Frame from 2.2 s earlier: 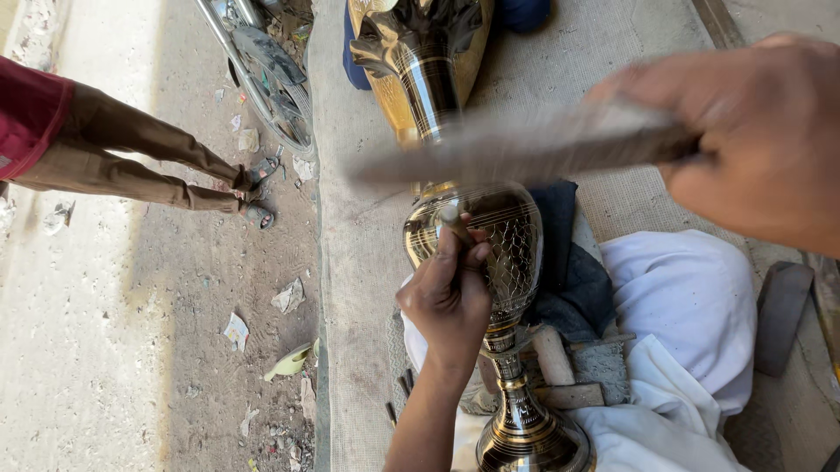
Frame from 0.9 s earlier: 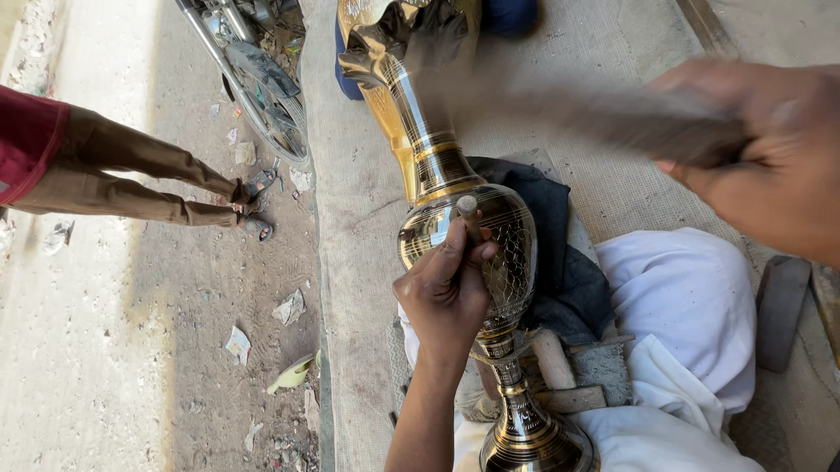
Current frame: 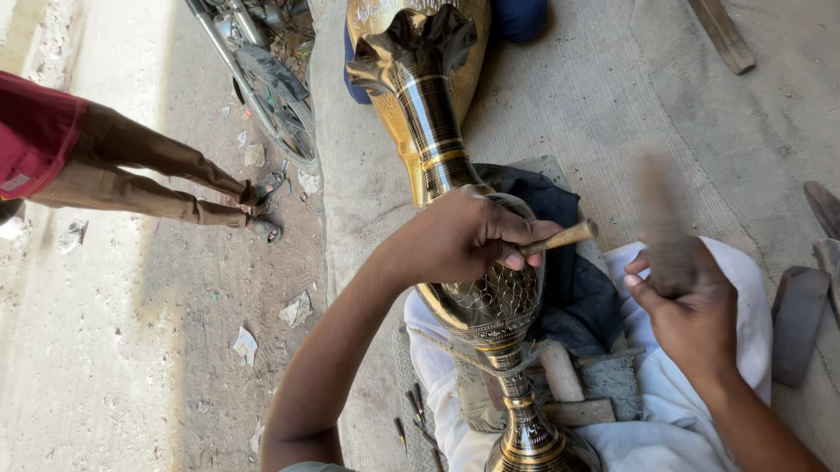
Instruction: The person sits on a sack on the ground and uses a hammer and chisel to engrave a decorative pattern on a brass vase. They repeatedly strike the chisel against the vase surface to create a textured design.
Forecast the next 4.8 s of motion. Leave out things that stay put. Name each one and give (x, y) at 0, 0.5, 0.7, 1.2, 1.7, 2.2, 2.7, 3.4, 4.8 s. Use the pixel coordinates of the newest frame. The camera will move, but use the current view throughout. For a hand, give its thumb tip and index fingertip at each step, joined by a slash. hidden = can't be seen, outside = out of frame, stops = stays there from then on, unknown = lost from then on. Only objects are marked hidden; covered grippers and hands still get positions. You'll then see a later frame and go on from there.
flat wooden mallet stick: (667, 236) (690, 250) (675, 191) (565, 162) (623, 155) (607, 241) (707, 212) (744, 243) (696, 49)
small engraving chisel: (551, 241) (540, 239) (515, 218) (441, 245) (404, 247) (529, 230) (542, 235) (541, 253) (460, 222)
left hand: (512, 257)/(562, 228) (497, 249)/(544, 224) (489, 243)/(514, 209) (458, 257)/(432, 222) (448, 257)/(418, 229) (507, 250)/(536, 206) (507, 251)/(546, 222) (501, 270)/(536, 250) (460, 246)/(454, 206)
right hand: (633, 279)/(648, 246) (660, 272)/(674, 240) (666, 237)/(662, 194) (645, 153)/(566, 111) (690, 178)/(660, 133) (620, 283)/(631, 241) (638, 256)/(650, 240) (663, 265)/(688, 242) (647, 147)/(624, 101)

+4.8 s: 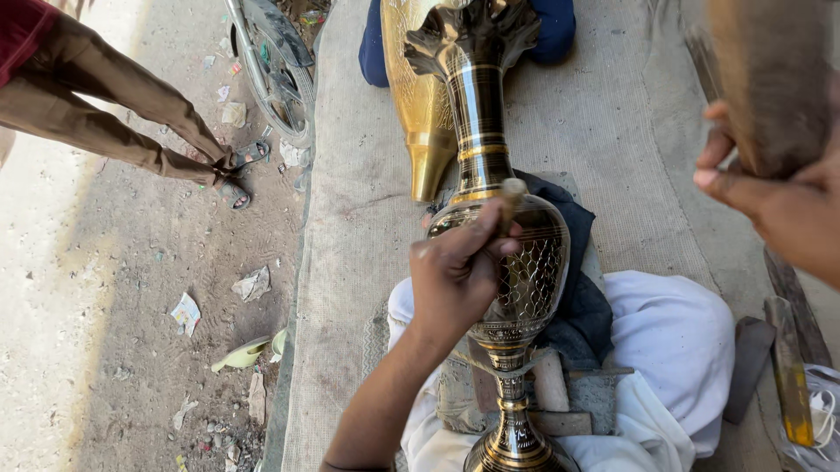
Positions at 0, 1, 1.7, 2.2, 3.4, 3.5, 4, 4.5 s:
flat wooden mallet stick: (774, 92) (659, 192) (734, 241) (718, 259) (592, 243) (617, 254) (690, 246) (603, 252)
small engraving chisel: (507, 212) (523, 218) (579, 241) (430, 201) (395, 196) (380, 203) (476, 283) (480, 304)
left hand: (497, 237)/(508, 195) (507, 247)/(521, 204) (530, 255)/(581, 234) (450, 228)/(442, 197) (402, 193)/(390, 172) (392, 204)/(377, 182) (493, 301)/(470, 264) (480, 298)/(478, 287)
right hand: (700, 175)/(691, 126) (696, 218)/(668, 166) (661, 285)/(686, 262) (655, 308)/(672, 272) (566, 284)/(564, 272) (588, 291)/(590, 274) (638, 309)/(677, 276) (665, 252)/(631, 209)

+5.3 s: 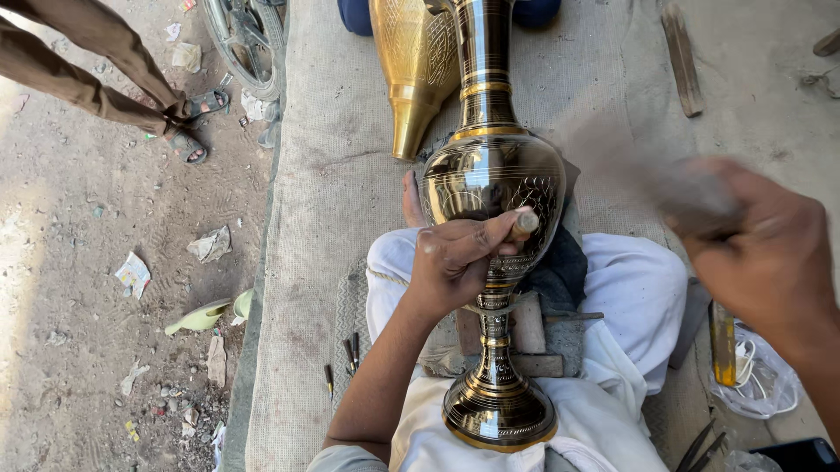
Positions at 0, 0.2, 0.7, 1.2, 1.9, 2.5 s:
flat wooden mallet stick: (676, 190) (678, 200) (644, 189) (625, 141) (618, 251) (754, 276)
small engraving chisel: (518, 229) (521, 235) (492, 222) (490, 230) (569, 239) (564, 247)
left hand: (484, 247)/(518, 211) (482, 252)/(517, 220) (486, 237)/(496, 213) (493, 237)/(495, 215) (519, 251)/(551, 244) (498, 253)/(551, 248)
right hand: (672, 229)/(661, 175) (685, 233)/(680, 191) (688, 206)/(667, 165) (706, 192)/(667, 138) (635, 281)/(644, 250) (665, 276)/(684, 267)

